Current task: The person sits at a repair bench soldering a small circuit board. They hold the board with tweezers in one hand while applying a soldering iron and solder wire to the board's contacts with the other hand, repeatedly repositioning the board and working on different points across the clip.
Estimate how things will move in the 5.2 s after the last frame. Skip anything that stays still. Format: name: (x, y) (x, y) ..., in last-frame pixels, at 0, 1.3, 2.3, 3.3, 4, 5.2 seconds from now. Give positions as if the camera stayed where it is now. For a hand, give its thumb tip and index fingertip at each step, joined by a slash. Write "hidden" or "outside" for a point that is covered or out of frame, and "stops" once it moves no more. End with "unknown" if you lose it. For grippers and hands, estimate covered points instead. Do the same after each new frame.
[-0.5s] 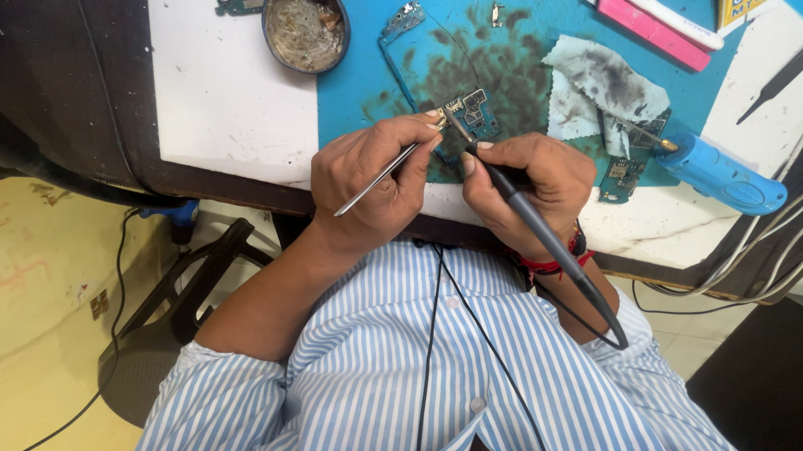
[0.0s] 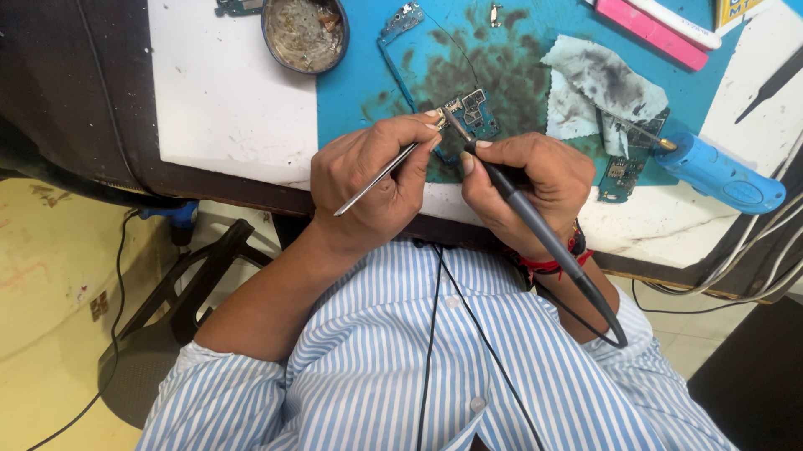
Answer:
black and grey soldering iron: (529, 215) (527, 200) (528, 175) (542, 189) (533, 199) (537, 195)
metal tweezers: (378, 179) (374, 162) (378, 127) (383, 147) (377, 157) (376, 152)
blue L-shaped circuit board: (467, 118) (463, 105) (460, 79) (469, 90) stops
left hand: (435, 137)/(425, 132) (431, 123)/(419, 117) (430, 97)/(418, 89) (436, 112)/(425, 105) stops
right hand: (469, 158)/(485, 152) (468, 144)/(483, 134) (466, 115)/(480, 103) (479, 132)/(496, 127) stops

